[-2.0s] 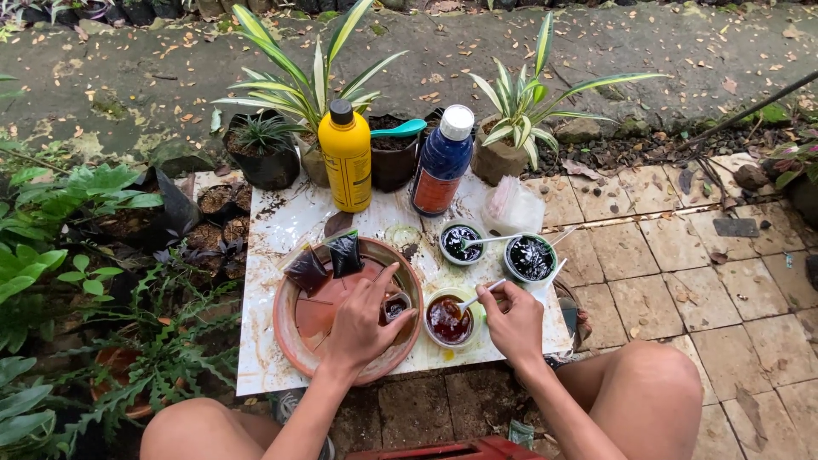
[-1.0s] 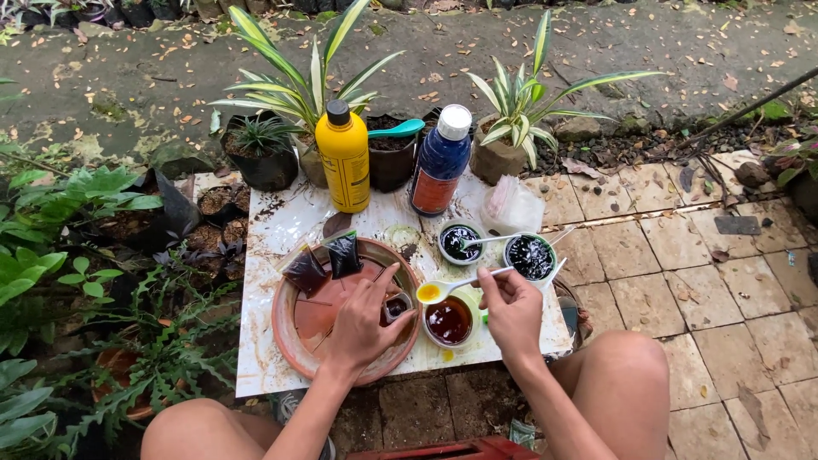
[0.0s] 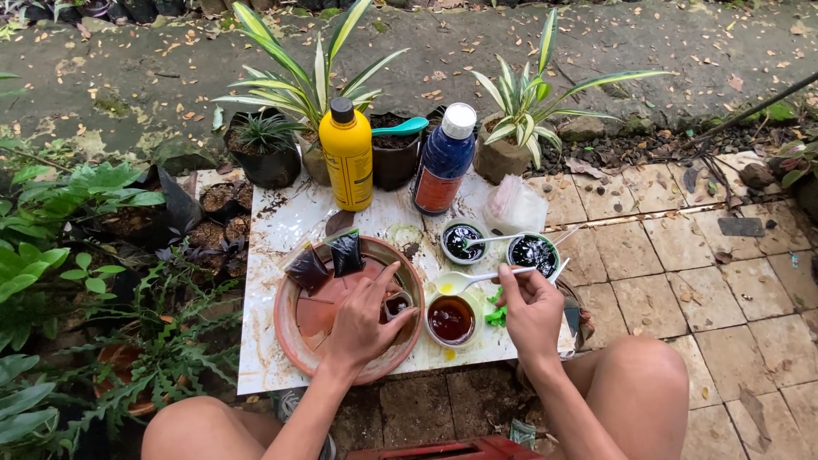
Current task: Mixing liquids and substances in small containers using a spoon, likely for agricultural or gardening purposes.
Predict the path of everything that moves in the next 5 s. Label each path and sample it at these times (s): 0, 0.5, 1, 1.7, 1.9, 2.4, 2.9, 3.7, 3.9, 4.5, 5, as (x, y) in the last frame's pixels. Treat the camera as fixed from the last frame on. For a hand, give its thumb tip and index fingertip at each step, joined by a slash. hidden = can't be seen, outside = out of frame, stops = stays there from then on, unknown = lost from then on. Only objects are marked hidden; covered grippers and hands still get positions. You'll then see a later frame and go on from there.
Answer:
white plastic spoon: (476, 279) (474, 291) (469, 298) (472, 302) (471, 301) (477, 291) (450, 279) (424, 302) (423, 303) (437, 286) (475, 282)
left hand: (416, 311)/(399, 265) (413, 313)/(404, 288) (414, 307)/(403, 280) (408, 311)/(403, 274) (410, 310)/(403, 274) (413, 309)/(403, 272) (415, 309)/(403, 267) (420, 308)/(396, 287) (420, 305)/(397, 285) (413, 305)/(397, 287) (408, 303)/(396, 279)
right hand: (502, 269)/(499, 271) (495, 278)/(495, 281) (486, 284)/(485, 288) (484, 290)/(483, 295) (487, 286)/(485, 290) (504, 274)/(501, 277) (476, 273)/(472, 274) (437, 302)/(434, 299) (432, 309)/(431, 299) (461, 286)/(456, 284) (497, 271)/(495, 273)

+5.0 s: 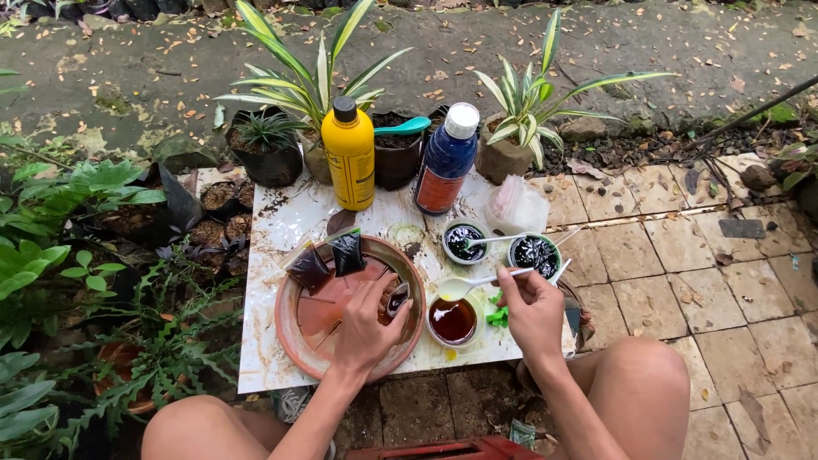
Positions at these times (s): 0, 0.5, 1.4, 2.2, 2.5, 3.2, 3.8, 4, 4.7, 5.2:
white plastic spoon: (477, 282) (467, 302) (481, 290) (434, 286) (469, 274) (471, 302) (477, 297) (475, 295) (439, 281) (469, 277)
right hand: (499, 271)/(497, 273) (484, 287)/(482, 291) (505, 273)/(501, 276) (452, 282)/(451, 278) (494, 272)/(490, 272) (484, 289)/(483, 294) (493, 284)/(491, 285) (499, 280)/(495, 281) (465, 278)/(462, 277) (495, 272)/(491, 273)

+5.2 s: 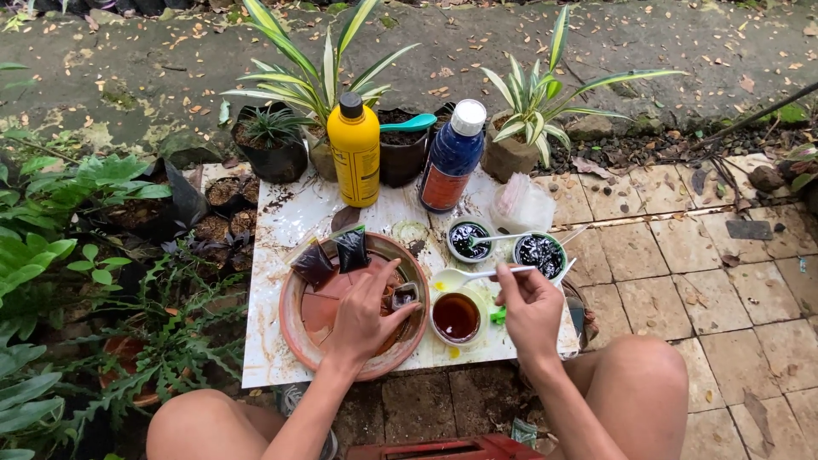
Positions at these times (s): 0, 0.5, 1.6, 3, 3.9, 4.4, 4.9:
white plastic spoon: (474, 275) (469, 301) (478, 288) (482, 279) (477, 299) (481, 296) (474, 284)
right hand: (500, 271)/(496, 271) (485, 287)/(485, 291) (504, 274)/(501, 277) (507, 270)/(505, 273) (490, 288)/(489, 292) (498, 283)/(496, 285) (502, 271)/(499, 274)

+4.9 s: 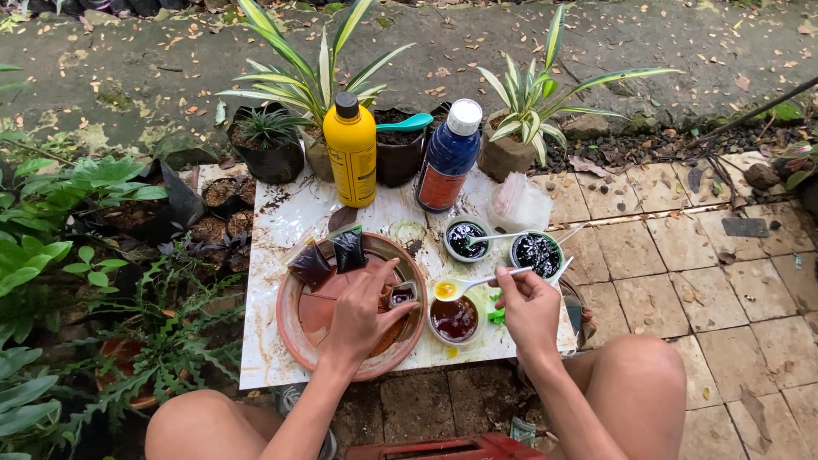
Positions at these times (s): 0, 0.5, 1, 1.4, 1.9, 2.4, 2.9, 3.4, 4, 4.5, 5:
white plastic spoon: (472, 282) (438, 277) (476, 277) (468, 301) (472, 299) (479, 292) (465, 279) (435, 280) (482, 285) (470, 301) (473, 300)
right hand: (499, 270)/(496, 272) (460, 276)/(457, 274) (500, 269)/(497, 270) (485, 287)/(484, 290) (485, 287)/(485, 293) (502, 277)/(499, 279) (492, 268)/(489, 271) (459, 277)/(456, 273) (507, 272)/(504, 277) (485, 286)/(484, 291) (487, 286)/(487, 292)

